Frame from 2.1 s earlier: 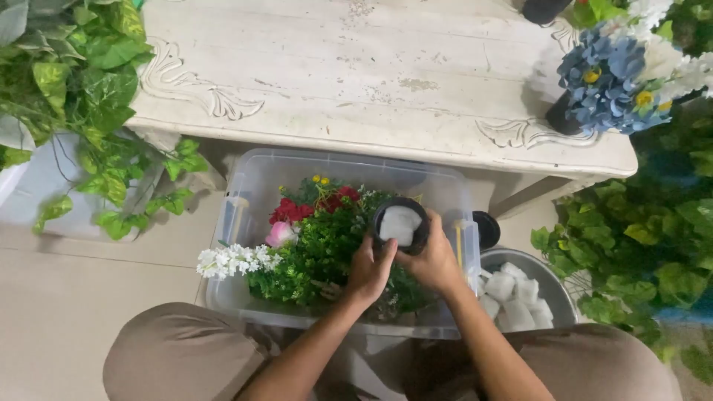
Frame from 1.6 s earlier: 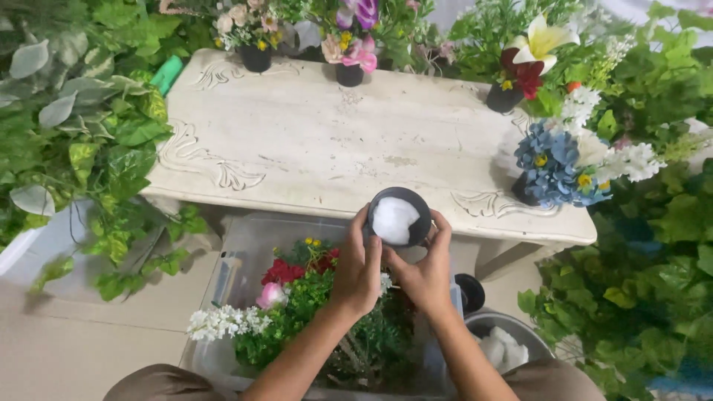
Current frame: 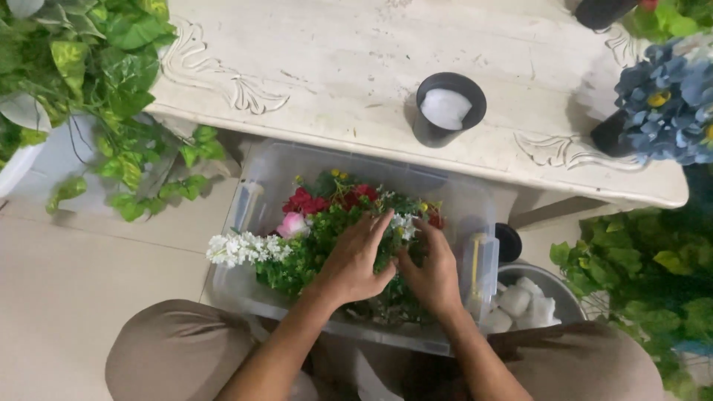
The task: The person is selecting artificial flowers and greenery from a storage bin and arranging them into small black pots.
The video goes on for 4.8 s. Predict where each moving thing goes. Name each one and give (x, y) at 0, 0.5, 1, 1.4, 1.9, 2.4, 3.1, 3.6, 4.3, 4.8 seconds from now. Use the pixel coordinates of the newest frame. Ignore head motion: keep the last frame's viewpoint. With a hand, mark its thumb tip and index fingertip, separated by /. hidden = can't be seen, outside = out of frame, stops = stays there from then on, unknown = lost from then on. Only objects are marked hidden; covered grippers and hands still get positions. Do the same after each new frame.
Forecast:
light green leafy artificial sprig: (343, 225) (343, 225) (354, 220) (365, 229) (380, 194) (405, 192) (386, 200) (386, 176) (418, 183) (429, 195)
left hand: (397, 260)/(394, 209) (357, 271)/(377, 236) (362, 252)/(364, 231) (357, 246)/(351, 215) (348, 189)/(341, 170) (386, 241)/(384, 229) (374, 218)/(381, 212) (377, 220)/(360, 250) (372, 212)/(366, 206) (378, 210)/(364, 205)
right hand: (402, 250)/(416, 218) (388, 278)/(397, 272) (417, 259)/(411, 253) (394, 250)/(398, 226) (394, 224)/(410, 227) (405, 217)/(420, 221) (405, 230)/(402, 216) (442, 209)/(431, 211) (398, 229)/(394, 224) (392, 232)/(390, 239)

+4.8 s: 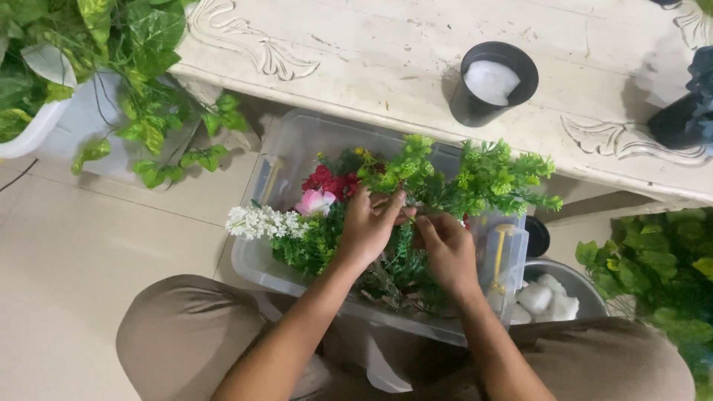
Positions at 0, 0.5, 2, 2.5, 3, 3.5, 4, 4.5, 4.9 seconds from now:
light green leafy artificial sprig: (459, 184) (402, 206) (436, 193) (438, 188) (485, 203) (498, 182) (462, 179) (465, 182) (462, 175)
left hand: (408, 196)/(392, 190) (377, 219)/(365, 204) (391, 258)/(389, 240) (412, 248)/(415, 236) (469, 223)/(430, 251) (482, 225)/(442, 218) (451, 224)/(446, 219) (444, 218)/(436, 218) (442, 216)/(441, 225)
right hand: (419, 221)/(416, 228) (420, 261)/(431, 256) (465, 224)/(473, 233) (456, 231)/(453, 240) (462, 246)/(449, 268) (470, 229)/(464, 255) (449, 225)/(444, 254) stops

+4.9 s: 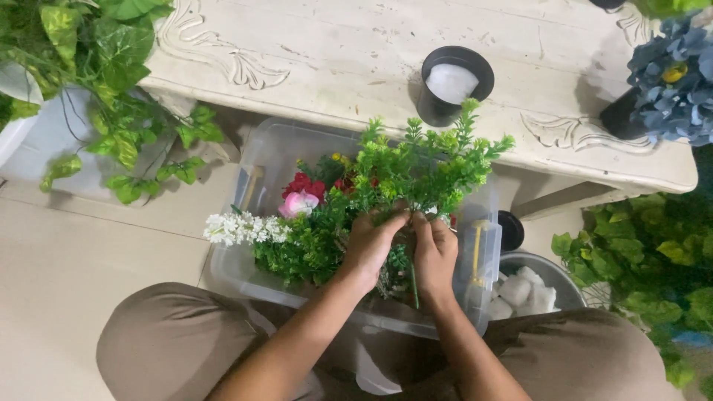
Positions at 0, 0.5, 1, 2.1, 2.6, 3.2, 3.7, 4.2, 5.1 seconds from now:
small black pot with white foam: (455, 85) (455, 85) (455, 85) (455, 85) (455, 85) (455, 85) (455, 85) (455, 85) (453, 196)
light green leafy artificial sprig: (427, 170) (426, 168) (431, 168) (426, 163) (413, 164) (428, 166) (456, 141) (570, 28) (547, 51)
left hand: (410, 209)/(410, 219) (412, 199)/(408, 216) (402, 194)/(388, 207) (402, 201)/(400, 204) (393, 201)/(389, 212) (394, 192)/(385, 200) (415, 192)/(412, 197) (465, 131)/(419, 98) (486, 228)/(435, 171)
right hand: (420, 216)/(413, 242) (407, 213)/(407, 229) (412, 211)/(408, 230) (402, 217)/(397, 233) (393, 223)/(393, 231) (395, 217)/(395, 230) (421, 205)/(419, 218) (520, 103)/(511, 120) (502, 123)/(496, 139)

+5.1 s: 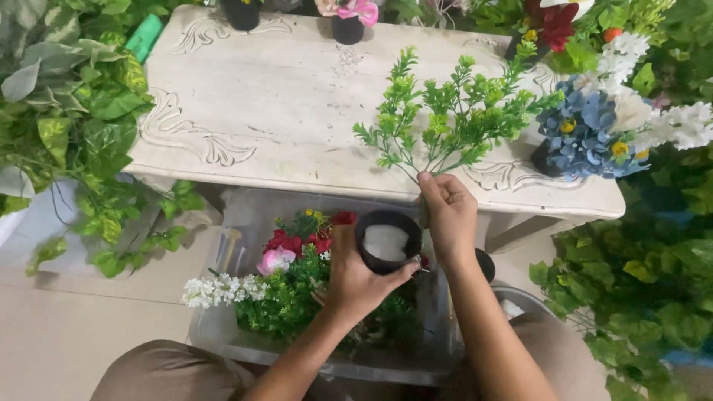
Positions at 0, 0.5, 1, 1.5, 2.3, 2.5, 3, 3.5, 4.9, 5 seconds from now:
small black pot with white foam: (388, 241) (382, 277) (380, 277) (378, 275) (376, 275) (376, 275) (375, 272) (377, 269) (372, 262) (371, 261)
light green leafy artificial sprig: (446, 120) (409, 149) (408, 167) (409, 175) (396, 179) (398, 177) (405, 184) (422, 192) (404, 191) (404, 187)
left hand: (418, 266)/(373, 221) (404, 298)/(365, 250) (405, 296)/(371, 257) (401, 291)/(368, 260) (399, 290)/(367, 263) (399, 289)/(365, 260) (398, 289)/(362, 256) (401, 289)/(362, 250) (403, 275)/(363, 248) (404, 274)/(364, 249)
right hand: (423, 177)/(423, 189) (383, 203)/(388, 211) (380, 211)/(384, 216) (382, 215)/(385, 221) (376, 226)/(379, 233) (376, 228)/(379, 231) (379, 229)/(378, 239) (389, 219)/(386, 219) (367, 222)/(371, 223) (372, 219)/(377, 219)

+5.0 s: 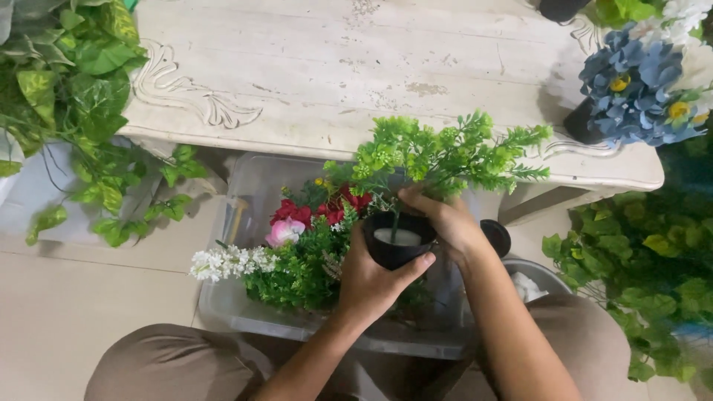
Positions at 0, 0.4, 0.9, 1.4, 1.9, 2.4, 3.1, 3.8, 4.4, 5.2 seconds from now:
small black pot with white foam: (398, 239) (401, 242) (376, 219) (387, 194) (414, 127) (424, 120) (412, 150) (400, 252) (404, 250) (402, 236)
light green leafy artificial sprig: (437, 158) (445, 165) (397, 125) (420, 105) (472, 68) (483, 60) (483, 57) (461, 159) (460, 174) (490, 146)
left hand: (439, 257)/(390, 226) (444, 261)/(398, 223) (418, 228)/(364, 203) (389, 205)/(354, 172) (413, 138)/(381, 105) (423, 134)/(380, 101) (445, 165)/(382, 114) (435, 279)/(387, 233) (431, 269)/(387, 236) (389, 243)/(378, 194)
right hand: (399, 194)/(403, 193) (401, 194)/(399, 196) (392, 222)/(388, 186) (411, 191)/(421, 162) (428, 143)/(454, 121) (430, 133)/(466, 108) (450, 153)/(450, 137) (426, 220)/(407, 197) (414, 208)/(409, 206) (427, 175)/(433, 160)

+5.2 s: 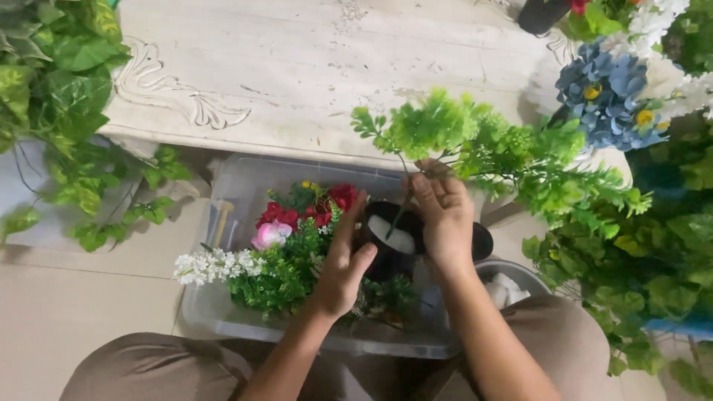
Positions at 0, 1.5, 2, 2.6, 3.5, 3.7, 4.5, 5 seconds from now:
small black pot with white foam: (392, 239) (384, 240) (380, 236) (386, 243) (415, 165) (418, 145) (425, 140) (427, 138)
light green leafy artificial sprig: (479, 150) (451, 189) (423, 177) (434, 169) (486, 63) (487, 51) (476, 67) (475, 87)
left hand: (380, 246)/(368, 197) (423, 266)/(373, 217) (416, 258)/(367, 215) (434, 267)/(378, 223) (463, 184)/(386, 134) (460, 164)/(385, 109) (420, 55)/(424, 81) (410, 75)/(398, 50)
right hand: (417, 178)/(423, 164) (400, 192)/(402, 202) (384, 207)/(382, 209) (391, 194)/(391, 211) (456, 164)/(448, 130) (456, 146)/(457, 115) (444, 144)/(455, 112) (416, 148)/(441, 106)

